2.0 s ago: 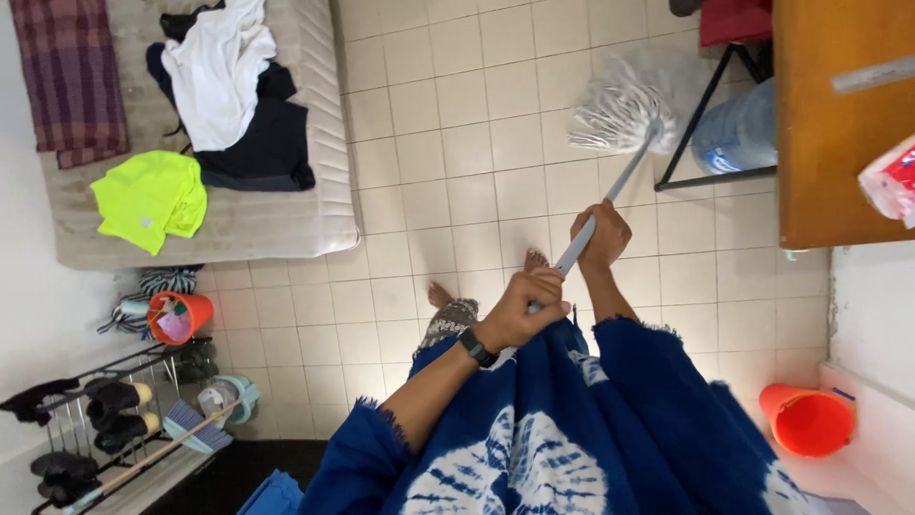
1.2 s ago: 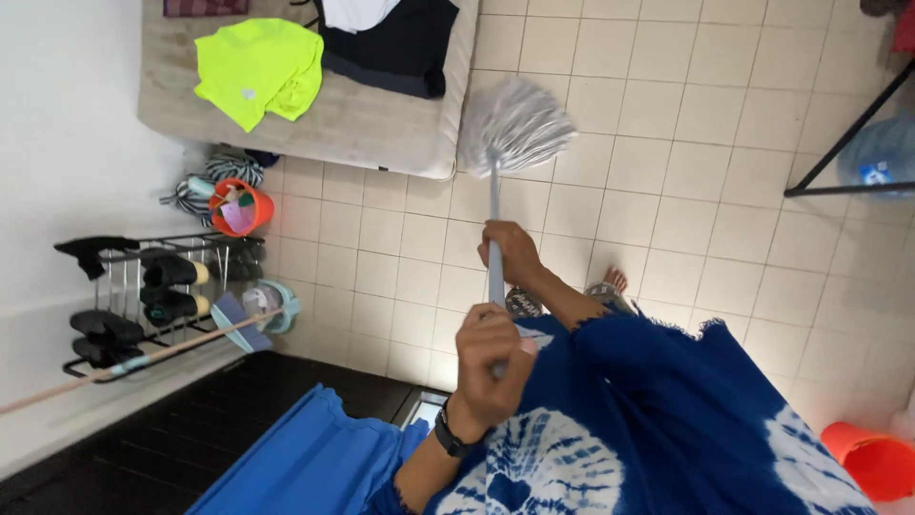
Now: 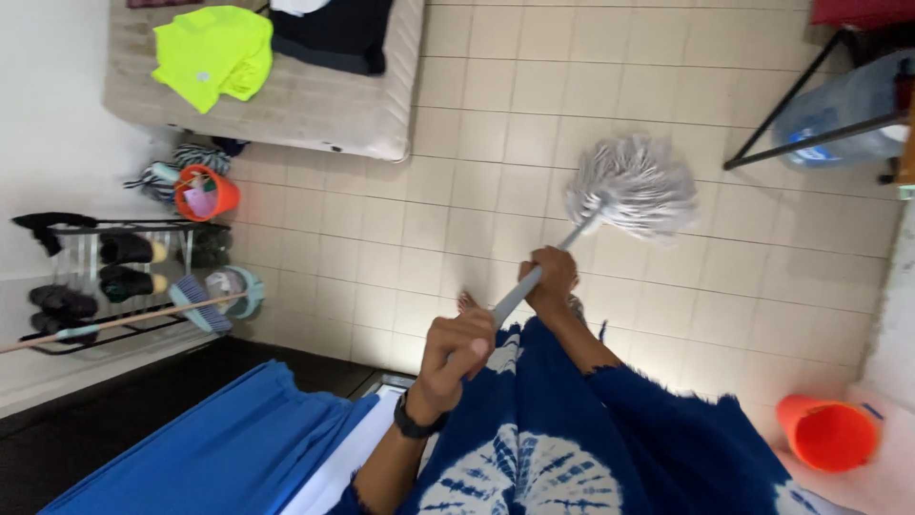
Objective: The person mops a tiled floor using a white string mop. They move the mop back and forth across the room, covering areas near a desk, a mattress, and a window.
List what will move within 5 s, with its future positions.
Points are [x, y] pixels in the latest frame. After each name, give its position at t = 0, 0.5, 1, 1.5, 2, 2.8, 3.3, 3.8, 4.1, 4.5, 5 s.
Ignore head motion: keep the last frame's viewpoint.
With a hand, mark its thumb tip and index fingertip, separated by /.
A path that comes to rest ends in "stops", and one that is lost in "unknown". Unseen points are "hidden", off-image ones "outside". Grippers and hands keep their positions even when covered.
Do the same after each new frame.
white string mop with grey handle: [600, 212] [361, 268] [540, 314] [611, 352] [485, 398] [736, 287] [723, 341] [684, 453] [684, 507] [508, 490] [408, 406]
left hand: [492, 332]/[469, 385] [332, 489]/[347, 480] outside/[440, 513] outside outside [706, 465]/[646, 452] [711, 370]/[643, 350] [593, 495]/[576, 448] [544, 510]/[535, 463] outside/[511, 458] [462, 391]/[470, 344]
right hand: [528, 260]/[533, 274] [388, 321]/[389, 331] [502, 332]/[508, 340] [535, 373]/[537, 384] [477, 430]/[494, 429] [617, 297]/[619, 309] [606, 298]/[619, 304] [599, 370]/[591, 376] [601, 391]/[599, 394] [518, 372]/[511, 370] [450, 320]/[441, 316]

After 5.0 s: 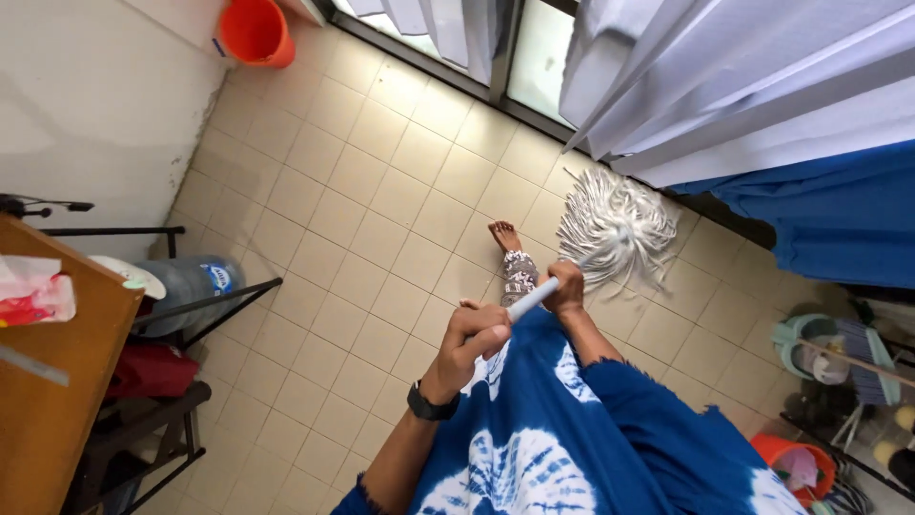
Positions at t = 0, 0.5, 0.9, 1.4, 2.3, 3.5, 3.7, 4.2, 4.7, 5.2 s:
white string mop with grey handle: [612, 240] [477, 188] [478, 198] [279, 46] [455, 210] [651, 253] [635, 231] [413, 164] [283, 62] [464, 167]
left hand: [508, 320]/[483, 359] [492, 390]/[465, 422] [380, 345]/[378, 367] [255, 170]/[247, 211] [335, 346]/[311, 365] [601, 412]/[588, 413] [563, 365]/[550, 369] [335, 263]/[319, 290] [323, 250]/[326, 270] [462, 400]/[425, 400]
right hand: [545, 273]/[552, 283] [463, 260]/[469, 264] [457, 252]/[466, 259] [334, 161]/[342, 164] [429, 256]/[442, 250] [595, 289]/[595, 282] [572, 277]/[578, 265] [423, 207]/[426, 210] [333, 169]/[337, 169] [461, 245]/[460, 248]

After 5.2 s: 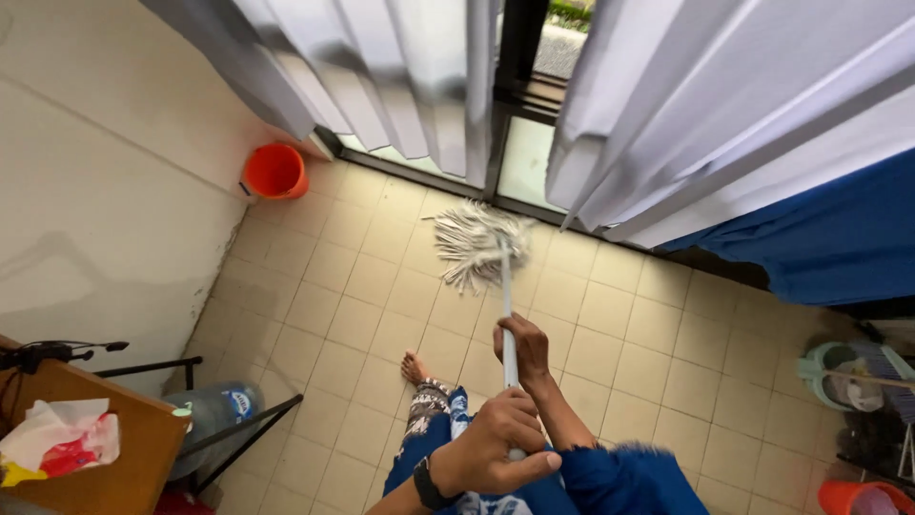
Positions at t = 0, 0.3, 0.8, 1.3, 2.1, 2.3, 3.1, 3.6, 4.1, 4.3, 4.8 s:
white string mop with grey handle: [503, 257] [618, 305] [455, 252] [314, 237] [575, 346] [544, 350] [323, 350] [554, 408] [452, 369] [365, 324] [354, 302]
left hand: [563, 456]/[523, 467] [596, 473]/[551, 464] [418, 421]/[387, 441] [358, 448]/[352, 460] outside outside outside outside outside outside outside
right hand: [500, 327]/[500, 330] [576, 352]/[573, 347] [444, 314]/[445, 317] [353, 329]/[353, 326] [532, 395]/[533, 390] [498, 394]/[498, 396] [365, 403]/[370, 414] [502, 436]/[505, 447] [433, 399]/[435, 411] [374, 383]/[379, 391] [374, 367]/[377, 373]

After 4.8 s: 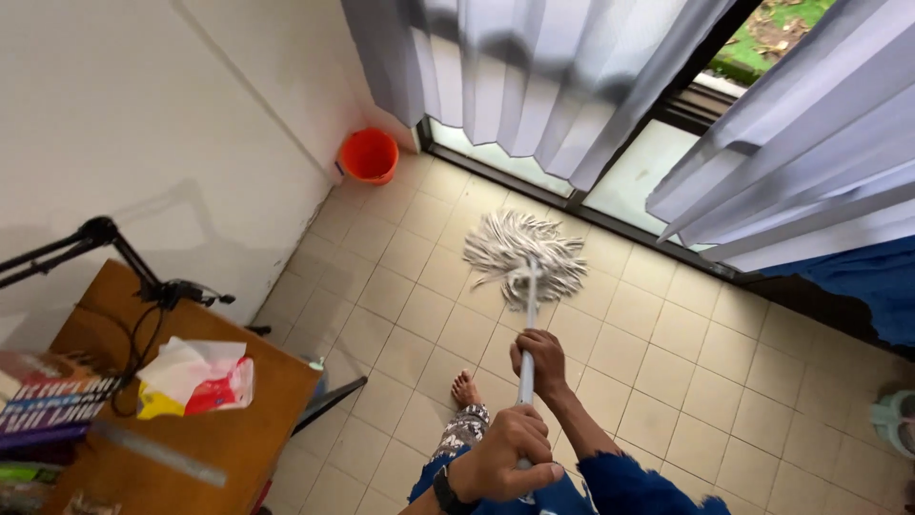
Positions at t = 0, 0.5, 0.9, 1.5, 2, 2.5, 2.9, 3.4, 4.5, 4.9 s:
white string mop with grey handle: [532, 273] [526, 287] [450, 337] [652, 431] [668, 498] [442, 427] [406, 486] outside outside outside
left hand: [563, 464]/[548, 479] [484, 409]/[459, 435] outside outside outside outside outside outside outside outside
right hand: [514, 345]/[515, 352] [478, 338]/[484, 352] [465, 403]/[473, 406] [604, 467]/[601, 475] [566, 481]/[567, 495] [415, 467]/[422, 486] outside outside outside outside

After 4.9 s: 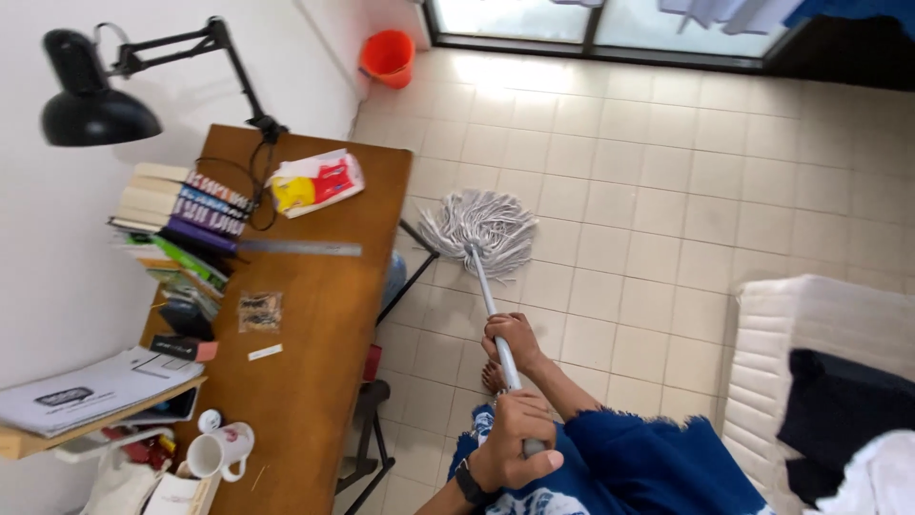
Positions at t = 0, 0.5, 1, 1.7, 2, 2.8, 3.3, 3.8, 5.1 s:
white string mop with grey handle: [475, 252] [708, 332] [756, 397] [396, 426] [453, 435] [722, 457] [487, 401] [436, 498] outside
left hand: [562, 453]/[544, 457] outside outside outside outside outside outside outside outside
right hand: [485, 339]/[489, 346] [649, 392]/[650, 404] [658, 414]/[665, 428] [429, 456]/[433, 462] [472, 468]/[477, 478] [636, 456]/[641, 454] [487, 428]/[486, 424] [466, 508]/[467, 507] [570, 507]/outside

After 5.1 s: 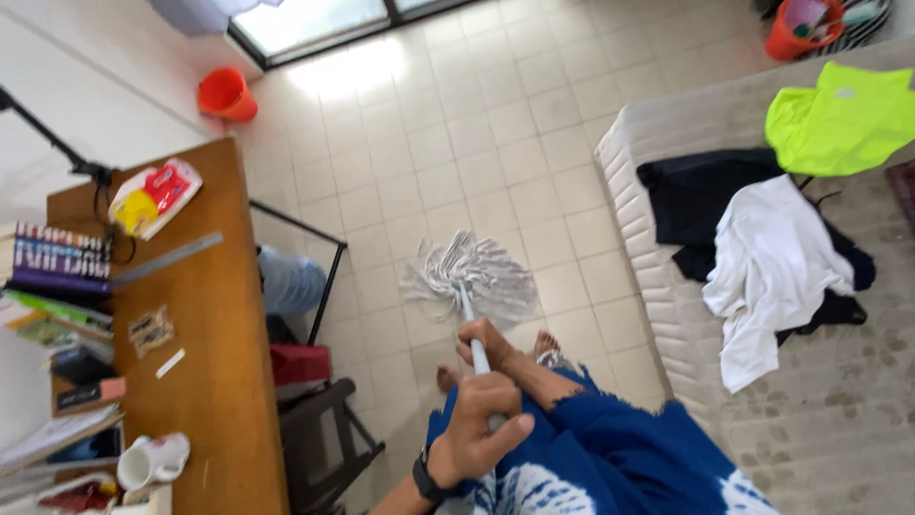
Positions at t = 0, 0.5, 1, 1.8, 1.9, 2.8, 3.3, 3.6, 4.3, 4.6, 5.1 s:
white string mop with grey handle: [465, 290] [585, 191] [605, 284] [338, 500] [360, 491] [561, 472] [522, 512] outside outside outside outside
left hand: [531, 407]/[496, 430] [610, 332]/[590, 352] [568, 435]/[537, 450] outside outside outside outside outside outside outside outside
right hand: [463, 345]/[478, 345] [550, 275]/[560, 280] [551, 340]/[566, 352] [394, 512]/outside [416, 505]/[424, 511] [533, 497]/[551, 501] [539, 514]/outside outside outside outside outside

